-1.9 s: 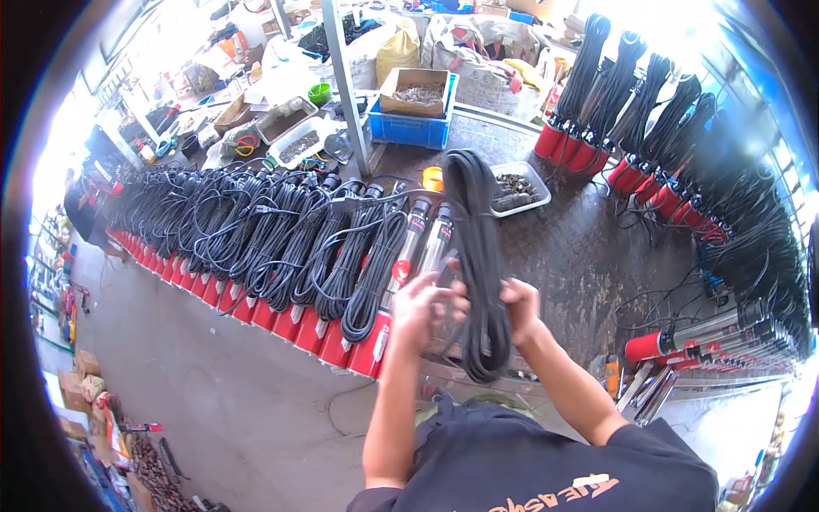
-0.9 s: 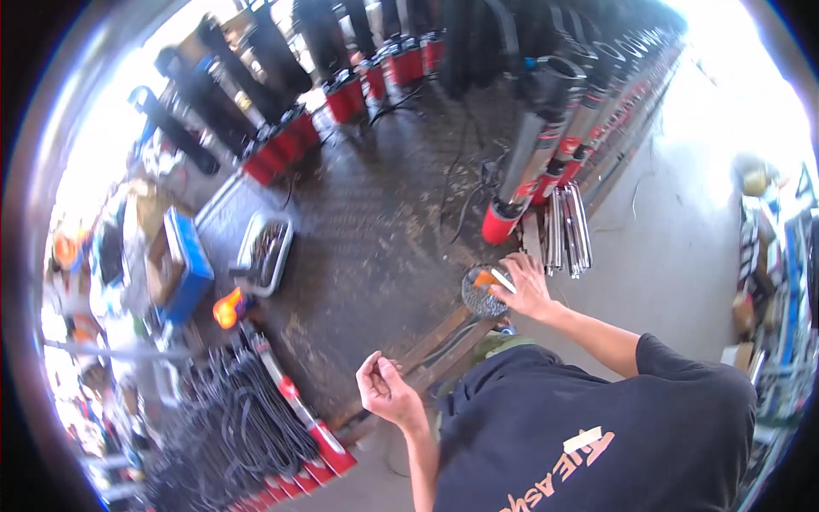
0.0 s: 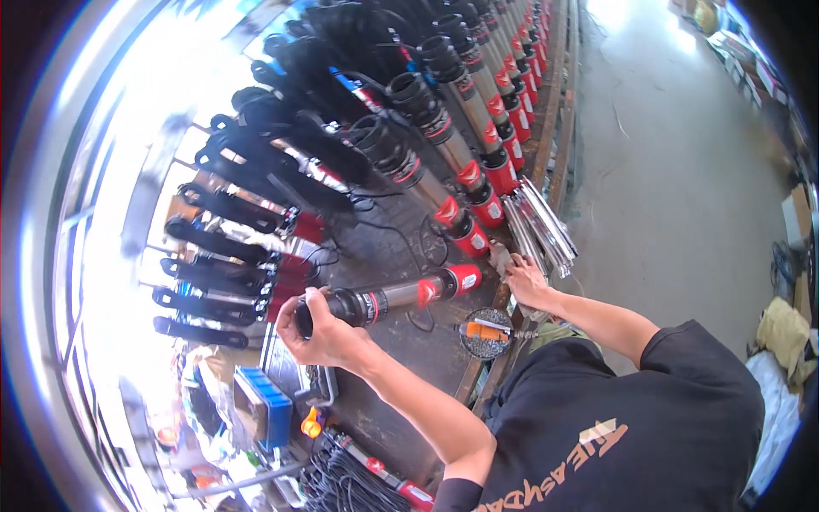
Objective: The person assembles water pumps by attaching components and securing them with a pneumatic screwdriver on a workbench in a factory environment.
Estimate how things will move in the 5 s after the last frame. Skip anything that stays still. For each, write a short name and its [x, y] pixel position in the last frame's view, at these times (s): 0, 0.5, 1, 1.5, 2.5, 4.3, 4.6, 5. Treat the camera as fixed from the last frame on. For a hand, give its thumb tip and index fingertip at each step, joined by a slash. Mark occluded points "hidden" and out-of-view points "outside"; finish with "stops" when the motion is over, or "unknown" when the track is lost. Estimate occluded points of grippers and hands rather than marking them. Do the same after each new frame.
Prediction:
steel water pump with red base: [390, 298] [364, 369] [435, 454] [445, 432] [425, 470] [454, 445] [472, 446] [472, 446]
coiled black power cable: hidden hidden [268, 140] [333, 333] [406, 378] [405, 370] stops
perforated metal strainer strip: hidden hidden hidden hidden hidden [521, 283] [512, 277] [458, 381]
left hand: [309, 290]/[299, 299] [283, 336]/[270, 331] outside outside outside outside/[492, 502] [438, 447]/[438, 442] [424, 407]/[411, 391]
right hand: [513, 286]/[511, 280] [404, 281]/[395, 260] [285, 178]/[283, 152] [367, 329]/[330, 314] [405, 384]/[402, 374] [517, 278]/[492, 241] [504, 251]/[496, 239] [458, 361]/[464, 355]

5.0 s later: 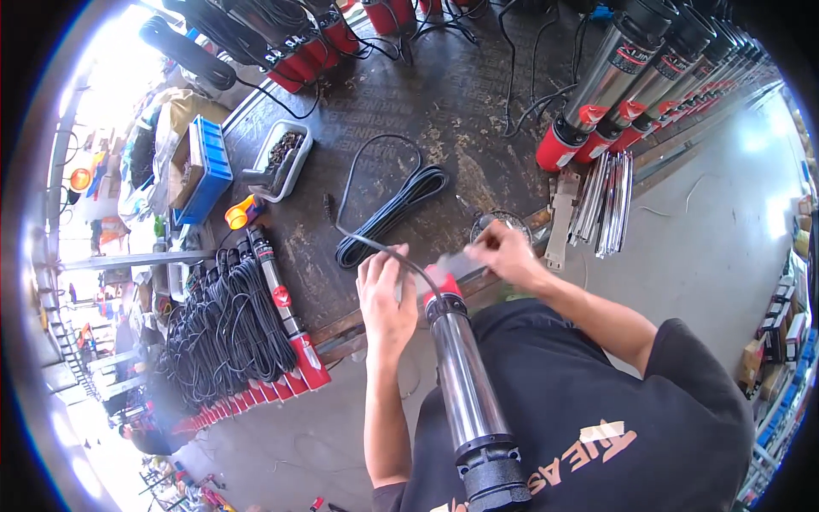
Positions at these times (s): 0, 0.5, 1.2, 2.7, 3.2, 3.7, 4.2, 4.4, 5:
steel water pump with red base: [466, 378] [467, 376] [463, 382] [476, 385] [464, 388] [325, 277] [384, 249] [382, 246] [381, 242]
perforated metal strainer strip: [448, 269] [428, 298] [380, 199] [450, 309] hidden hidden hidden [415, 258] [416, 259]
left hand: [406, 277]/[405, 249] [426, 325]/[405, 281] [373, 251]/[352, 207] [454, 343]/[439, 314] [459, 338]/[431, 316] [367, 244]/[372, 248] [423, 253]/[402, 265] [415, 261]/[409, 267] [440, 269]/[399, 268]
right hand: [470, 250]/[477, 248] [451, 320]/[444, 300] [406, 303]/[425, 306] [489, 328]/[460, 306] [472, 308]/[431, 302] [377, 254]/[367, 238] [417, 261]/[415, 262] [416, 265]/[414, 259] [417, 259]/[419, 237]

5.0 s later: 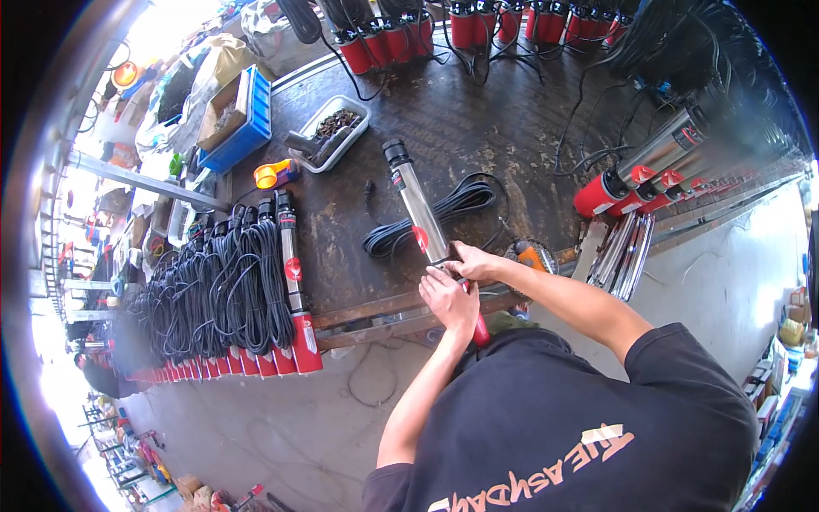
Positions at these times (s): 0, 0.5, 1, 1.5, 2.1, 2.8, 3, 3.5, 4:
steel water pump with red base: [430, 237] [430, 242] [445, 241] [443, 249] [439, 246] [435, 248] [433, 248] [439, 247] [440, 248]
orange pneumatic screwdriver: [531, 257] [531, 257] [531, 257] [531, 257] [531, 257] [556, 266] [575, 267] [515, 266] [510, 255]
left hand: [467, 280]/[430, 269] [449, 280]/[430, 271] [465, 265]/[446, 259] [459, 277]/[446, 266] [456, 274]/[439, 264] [449, 277]/[438, 265] [446, 276]/[435, 265] [456, 273]/[440, 264] [459, 274]/[440, 264]
right hand: [445, 266]/[450, 246] [444, 266]/[446, 260] [522, 272]/[524, 265] [517, 277]/[518, 275] [462, 263]/[462, 257] [551, 249]/[539, 254] [559, 253]/[565, 241] [491, 246]/[496, 224] [481, 249]/[489, 241]

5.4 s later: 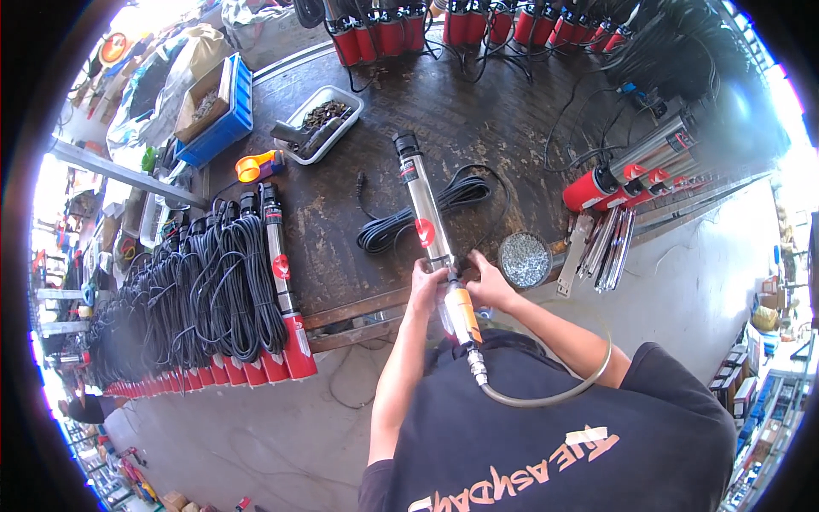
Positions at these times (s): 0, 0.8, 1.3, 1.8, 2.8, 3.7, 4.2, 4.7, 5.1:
orange pneumatic screwdriver: [462, 314] [478, 285] [497, 265] [501, 246] [607, 293] [553, 298] [511, 287] [511, 246] [501, 227]
left hand: [448, 268]/[435, 259] [452, 268]/[436, 259] [453, 267]/[435, 256] [452, 266]/[434, 256] [523, 248]/[528, 257] [466, 272]/[474, 276] [445, 268]/[448, 279] [418, 271]/[426, 273] [421, 269]/[426, 266]
right hand: [468, 283]/[472, 251] [457, 282]/[455, 264] [469, 265]/[466, 244] [468, 246]/[470, 233] [577, 269]/[590, 251] [522, 287]/[527, 267] [482, 280]/[488, 261] [479, 247]/[483, 234] [471, 234]/[475, 222]

